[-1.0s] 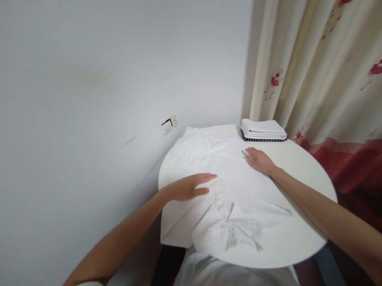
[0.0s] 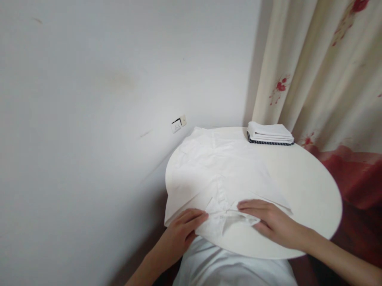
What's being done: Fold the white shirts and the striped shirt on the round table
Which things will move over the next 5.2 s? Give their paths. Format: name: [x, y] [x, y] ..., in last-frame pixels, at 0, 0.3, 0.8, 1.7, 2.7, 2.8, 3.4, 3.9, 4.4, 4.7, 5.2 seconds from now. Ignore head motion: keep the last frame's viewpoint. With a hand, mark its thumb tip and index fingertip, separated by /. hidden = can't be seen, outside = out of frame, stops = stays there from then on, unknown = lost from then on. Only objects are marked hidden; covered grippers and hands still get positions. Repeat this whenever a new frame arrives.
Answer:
left hand: [195, 228]/[210, 219] [199, 208]/[201, 212] [199, 201]/[196, 196] [184, 222]/[186, 211] [200, 219]/[207, 208] [222, 220]/[230, 206] [239, 222]/[242, 202] [221, 210]/[231, 202] [199, 202]/[202, 194] [198, 198]/[201, 192] [202, 200]/[203, 192]
right hand: [251, 223]/[238, 214] [246, 202]/[250, 211] [246, 199]/[247, 186] [269, 216]/[269, 210] [277, 205]/[280, 210] [277, 204]/[277, 204] [248, 209]/[237, 192] [239, 217]/[233, 195] [244, 195]/[242, 190] [250, 197]/[241, 193] [245, 194]/[243, 188]

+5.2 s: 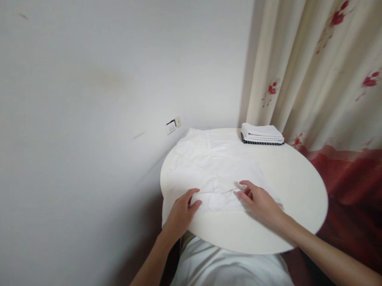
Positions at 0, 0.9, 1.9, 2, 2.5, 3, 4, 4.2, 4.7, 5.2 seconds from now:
white shirt: [215, 170] [215, 169] [215, 170] [216, 170] [217, 170] [216, 171] [217, 172] [217, 174] [219, 177] [221, 179]
left hand: [198, 201]/[199, 193] [197, 196]/[199, 194] [226, 223]/[226, 196] [224, 224]/[225, 197] [221, 224]/[223, 198] [179, 224]/[191, 209] [167, 222]/[178, 214] [167, 226]/[178, 218] [158, 230]/[169, 226] [156, 215]/[161, 217]
right hand: [240, 192]/[239, 188] [239, 188]/[234, 185] [237, 217]/[229, 192] [243, 216]/[235, 192] [259, 217]/[252, 193] [268, 216]/[256, 196] [277, 207]/[264, 202] [282, 211]/[269, 206] [302, 218]/[285, 211] [301, 203]/[296, 205]

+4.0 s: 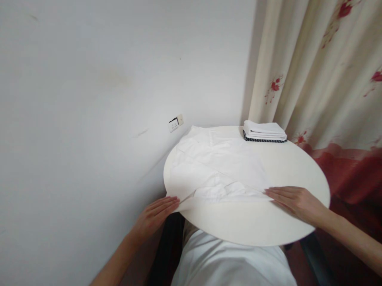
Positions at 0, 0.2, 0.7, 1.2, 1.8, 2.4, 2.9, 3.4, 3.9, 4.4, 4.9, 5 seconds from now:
left hand: [169, 213]/[180, 206] [169, 216]/[180, 209] [160, 219]/[171, 215] [159, 205]/[164, 207] [185, 158]/[182, 165] [186, 153]/[185, 156] [183, 152]/[183, 155] [206, 158]/[207, 151] [218, 170]/[219, 160] [174, 169]/[171, 162] [180, 160]/[175, 154] [179, 160]/[177, 154]
right hand: [277, 202]/[264, 197] [282, 205]/[268, 201] [301, 212]/[284, 204] [300, 196]/[295, 198] [253, 154]/[260, 159] [245, 152]/[248, 156] [246, 148]/[246, 151] [241, 150]/[237, 147] [242, 167]/[241, 158] [259, 159]/[260, 157] [249, 157]/[251, 156] [248, 156]/[247, 154]

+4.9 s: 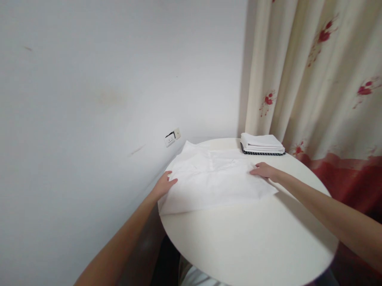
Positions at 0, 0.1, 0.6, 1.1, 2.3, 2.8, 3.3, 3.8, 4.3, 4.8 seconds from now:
white shirt: [215, 180] [214, 179] [220, 185] [235, 210] [233, 211] [232, 209] [234, 210] stops
left hand: [176, 178]/[172, 172] [176, 179]/[173, 171] [176, 184]/[175, 171] [180, 198]/[181, 183] [193, 191]/[192, 194] [233, 222]/[234, 200] [186, 206]/[186, 192] [187, 194]/[189, 188] [191, 193]/[192, 190] [188, 198]/[188, 200]
right hand: [249, 173]/[251, 172] [248, 173]/[247, 171] [262, 175]/[255, 159] [293, 207]/[292, 189] [269, 194]/[271, 196] [237, 213]/[232, 194] [282, 209]/[280, 193] [284, 200]/[276, 193] [275, 197]/[270, 194] [279, 200]/[278, 204]

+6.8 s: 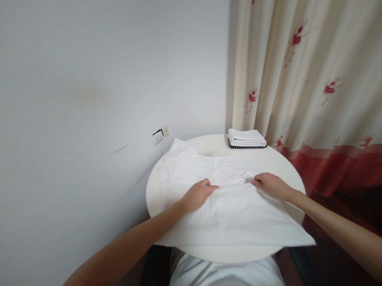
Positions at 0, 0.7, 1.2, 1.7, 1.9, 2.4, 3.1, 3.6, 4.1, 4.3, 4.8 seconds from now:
white shirt: [223, 201] [222, 200] [222, 200] [222, 200] [221, 197] [224, 192] [221, 182] [218, 181] stops
left hand: [213, 190]/[220, 189] [231, 209]/[236, 192] [177, 199]/[180, 185] [156, 243]/[181, 222] [154, 231]/[175, 220] [157, 194]/[159, 194] [184, 165]/[184, 165] [190, 170]/[190, 161] [223, 180]/[224, 172] [223, 180]/[224, 171] [216, 165]/[215, 166]
right hand: [252, 181]/[257, 189] [235, 201]/[230, 184] [274, 196]/[271, 181] [293, 239]/[274, 223] [296, 229]/[278, 219] [303, 185]/[300, 184] [258, 163]/[259, 164] [246, 168]/[245, 163] [233, 182]/[235, 172] [254, 178]/[255, 169] [236, 167]/[234, 163]

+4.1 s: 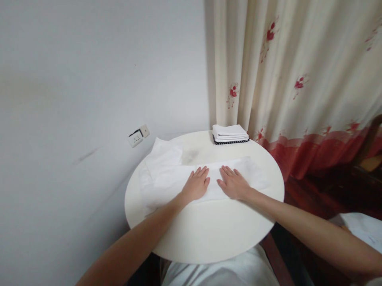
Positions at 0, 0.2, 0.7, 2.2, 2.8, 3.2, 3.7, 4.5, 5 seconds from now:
left hand: [209, 178]/[210, 170] [209, 178]/[210, 169] [201, 163]/[201, 165] [193, 167]/[194, 166] [183, 168]/[185, 168] [184, 165]/[187, 163] [215, 174]/[215, 165] [212, 173]/[212, 164] [210, 172]/[210, 163]
right hand: [219, 179]/[221, 169] [239, 173]/[239, 164] [221, 163]/[219, 159] [241, 156]/[244, 159] [241, 157]/[242, 158] [241, 158]/[242, 158] [231, 159]/[229, 156] [236, 160]/[238, 154] [214, 173]/[213, 164]

